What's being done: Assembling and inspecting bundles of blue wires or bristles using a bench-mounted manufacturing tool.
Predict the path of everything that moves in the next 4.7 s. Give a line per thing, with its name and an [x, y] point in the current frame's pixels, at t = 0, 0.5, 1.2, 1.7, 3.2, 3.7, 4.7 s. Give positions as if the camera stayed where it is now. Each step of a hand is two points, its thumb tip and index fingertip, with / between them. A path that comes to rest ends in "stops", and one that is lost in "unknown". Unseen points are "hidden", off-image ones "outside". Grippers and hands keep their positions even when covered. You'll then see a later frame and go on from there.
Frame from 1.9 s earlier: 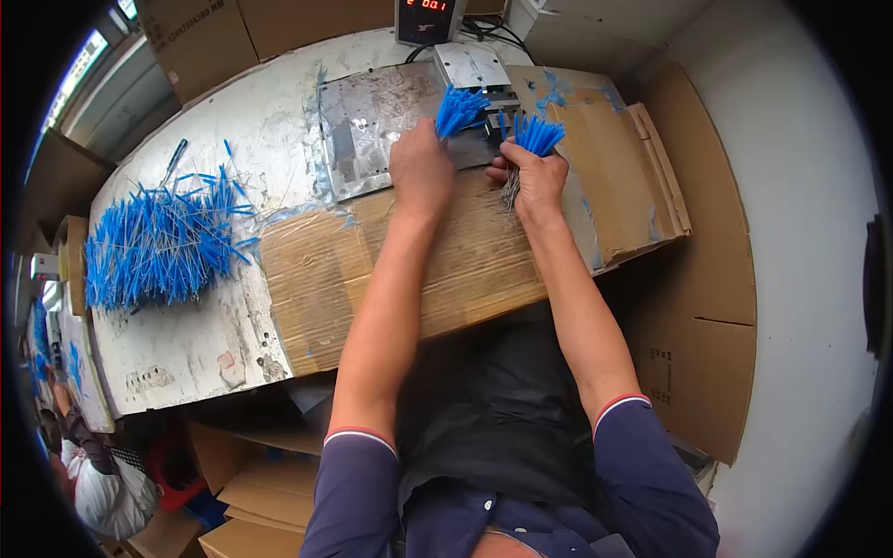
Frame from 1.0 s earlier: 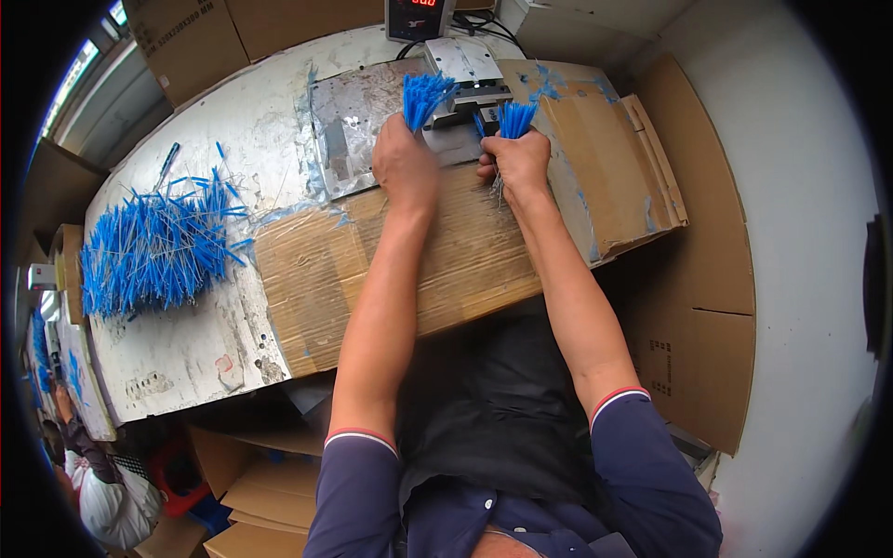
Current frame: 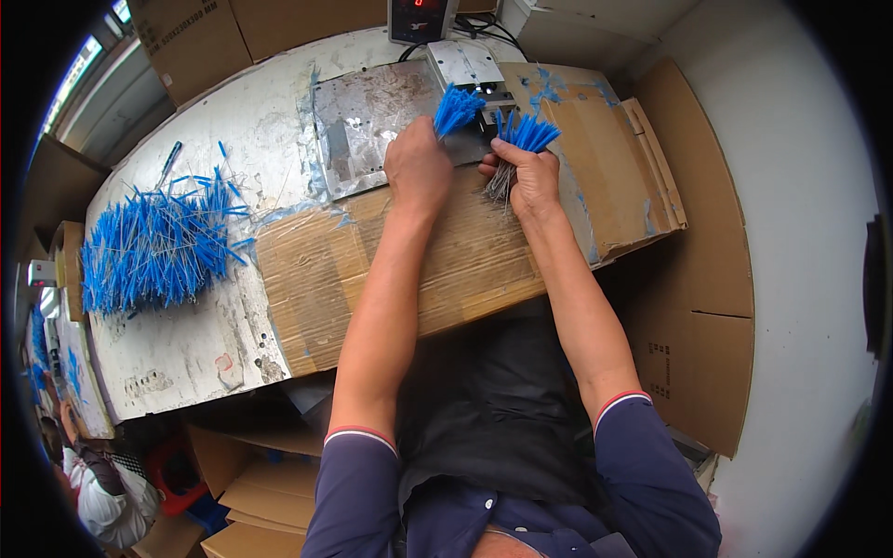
bundle of blue-tipped wires: [452, 114] [460, 114] [432, 107] [449, 111] [432, 105] [461, 112] [434, 105]
bundle of blue-tipped wires: [522, 144] [538, 147] [517, 132] [516, 136] [513, 126] [521, 133] [515, 128]
right hand: [498, 139]/[499, 135] [510, 140]/[516, 138] [484, 139]/[496, 139] [492, 133]/[492, 136] [478, 137]/[490, 139] [499, 132]/[502, 129] [484, 137]/[493, 139]

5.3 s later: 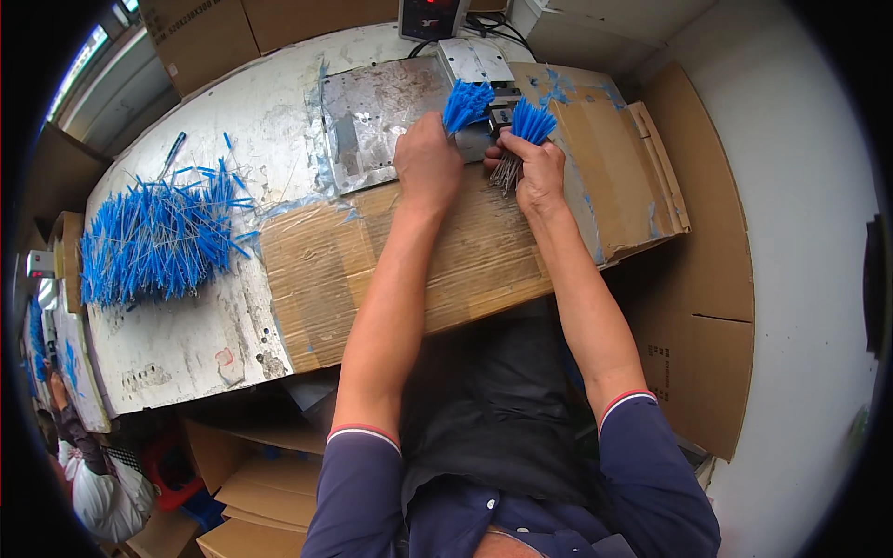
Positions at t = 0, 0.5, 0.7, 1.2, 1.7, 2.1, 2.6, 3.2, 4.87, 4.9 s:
bundle of blue-tipped wires: [463, 106] [466, 109] [468, 110] [440, 102] [443, 101] [465, 107] [472, 111] [443, 100] stops
left hand: [444, 135]/[443, 122] [444, 137]/[446, 127] [444, 138]/[447, 128] [425, 131]/[422, 125] [428, 128]/[426, 121] [443, 136]/[443, 129] [444, 140]/[447, 132] [429, 132]/[426, 126] stops

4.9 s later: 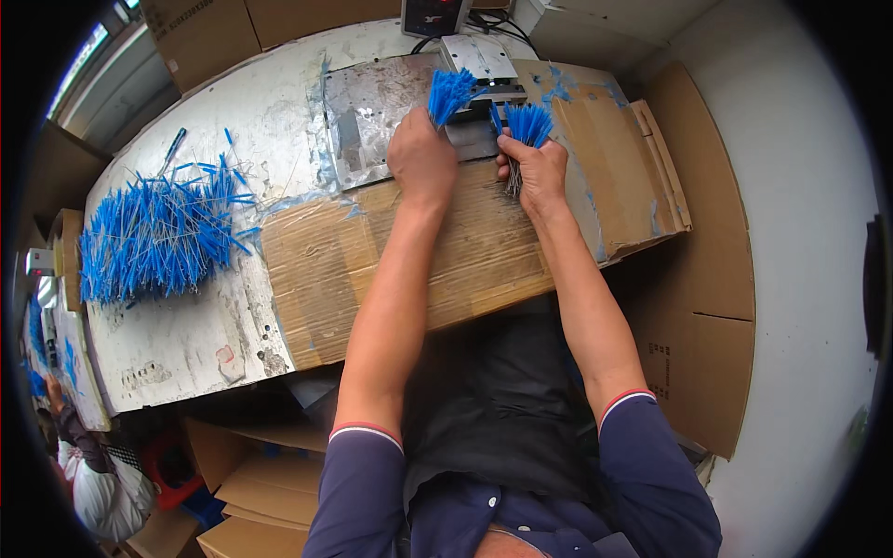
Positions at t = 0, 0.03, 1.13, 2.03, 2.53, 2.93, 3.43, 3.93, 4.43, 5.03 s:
bundle of blue-tipped wires: [446, 99] [447, 99] [445, 98] [421, 94] [420, 93] [463, 100] [473, 106] [445, 93] [459, 97] [471, 104]
bundle of blue-tipped wires: [526, 135] [526, 135] [524, 145] [518, 128] [518, 126] [524, 132] [510, 145] [520, 130] [523, 125] [535, 142]
left hand: [435, 126]/[432, 123] [435, 122]/[429, 121] [460, 116]/[455, 109] [439, 107]/[437, 108] [433, 116]/[426, 110] [452, 121]/[442, 118] [451, 131]/[451, 123] [440, 117]/[431, 117] [442, 125]/[437, 117] [447, 132]/[449, 124]
right hand: [501, 138]/[504, 137] [500, 138]/[503, 137] [494, 147]/[500, 137] [496, 137]/[501, 135] [496, 131]/[499, 134] [502, 136]/[508, 136] [506, 157]/[513, 159] [503, 139]/[507, 147] [502, 134]/[504, 140] [508, 139]/[515, 137]

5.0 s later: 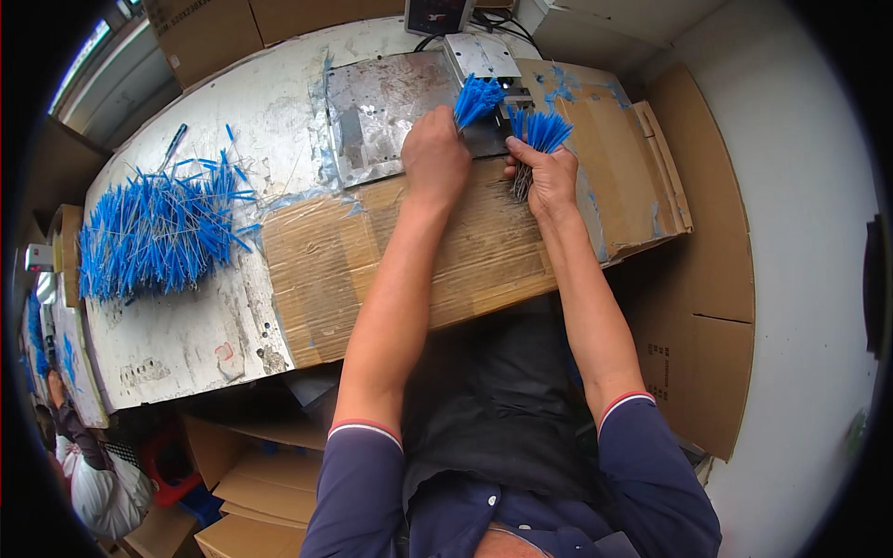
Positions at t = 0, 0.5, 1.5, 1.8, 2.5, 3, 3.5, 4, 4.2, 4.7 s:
bundle of blue-tipped wires: [474, 102] [454, 95] [434, 90] [427, 89] [456, 94] [466, 98] [453, 94] [449, 92] [453, 93] [470, 100]
left hand: [449, 131]/[452, 122] [440, 128]/[438, 121] [446, 110]/[435, 104] [440, 110]/[430, 108] [442, 122]/[437, 115] [453, 124]/[446, 119] [438, 121]/[432, 119] [436, 121]/[429, 108] [442, 121]/[436, 110] [458, 127]/[447, 119]
right hand: [511, 137]/[518, 135] [507, 138]/[510, 143] [500, 134]/[508, 138] [500, 131]/[508, 135] [508, 130]/[513, 128] [505, 142]/[511, 142] [499, 132]/[505, 136] [498, 129]/[504, 130] [499, 120]/[505, 123] [503, 139]/[503, 132]

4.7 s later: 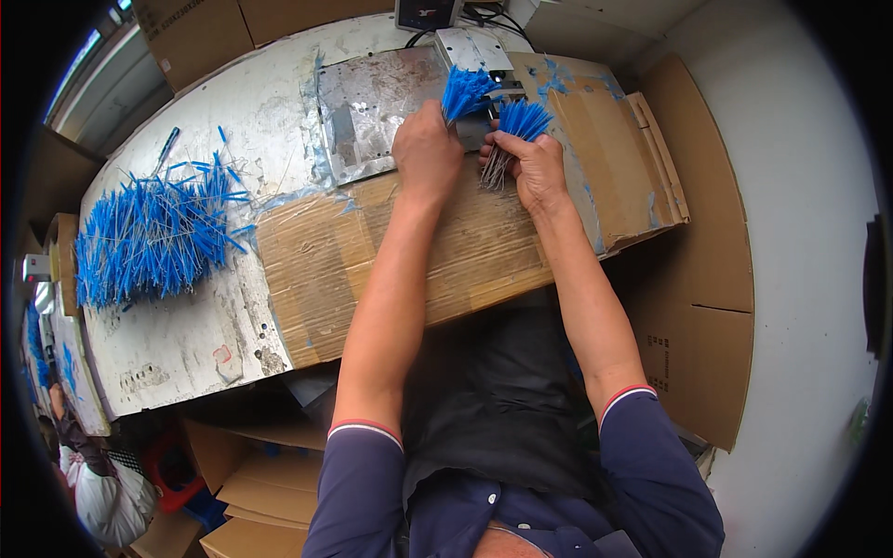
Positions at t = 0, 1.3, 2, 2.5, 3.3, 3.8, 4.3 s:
bundle of blue-tipped wires: [463, 95] [444, 86] [468, 96] [456, 90] [447, 86] [459, 90] [466, 95]
left hand: [451, 121]/[440, 114] [430, 112]/[430, 105] [449, 124]/[446, 116] [436, 121]/[436, 111] [432, 118]/[431, 105] [442, 120]/[437, 110] [442, 126]/[444, 115]

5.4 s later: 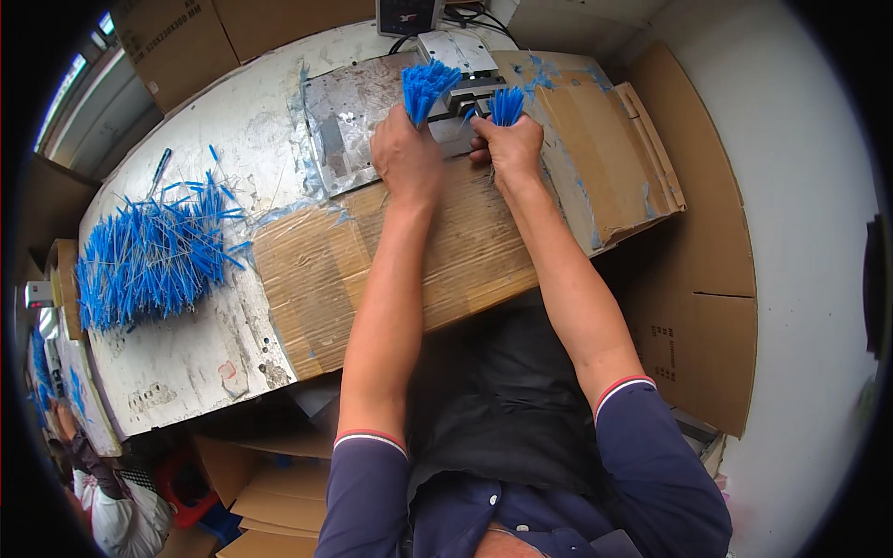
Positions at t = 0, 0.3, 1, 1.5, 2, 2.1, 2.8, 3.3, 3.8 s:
bundle of blue-tipped wires: [423, 92] [446, 98] [432, 92] [441, 97] [396, 92] [394, 91] [438, 94] [450, 100] [418, 92]
bundle of blue-tipped wires: [505, 114] [512, 123] [501, 129] [492, 133] [504, 114] [503, 114] [510, 124] [512, 124] [508, 114]
left hand: [418, 122]/[413, 117] [435, 122]/[425, 118] [428, 119]/[424, 112] [453, 117]/[449, 111] [411, 109]/[407, 107] [411, 107]/[403, 104] [433, 118]/[423, 117] [429, 128]/[429, 122] [411, 125]/[405, 117]
right hand: [470, 121]/[482, 123] [489, 121]/[490, 121] [480, 134]/[488, 131] [471, 141]/[477, 137] [474, 121]/[488, 120] [475, 121]/[487, 120] [491, 123]/[496, 122] [485, 129]/[494, 128] [479, 121]/[492, 121]

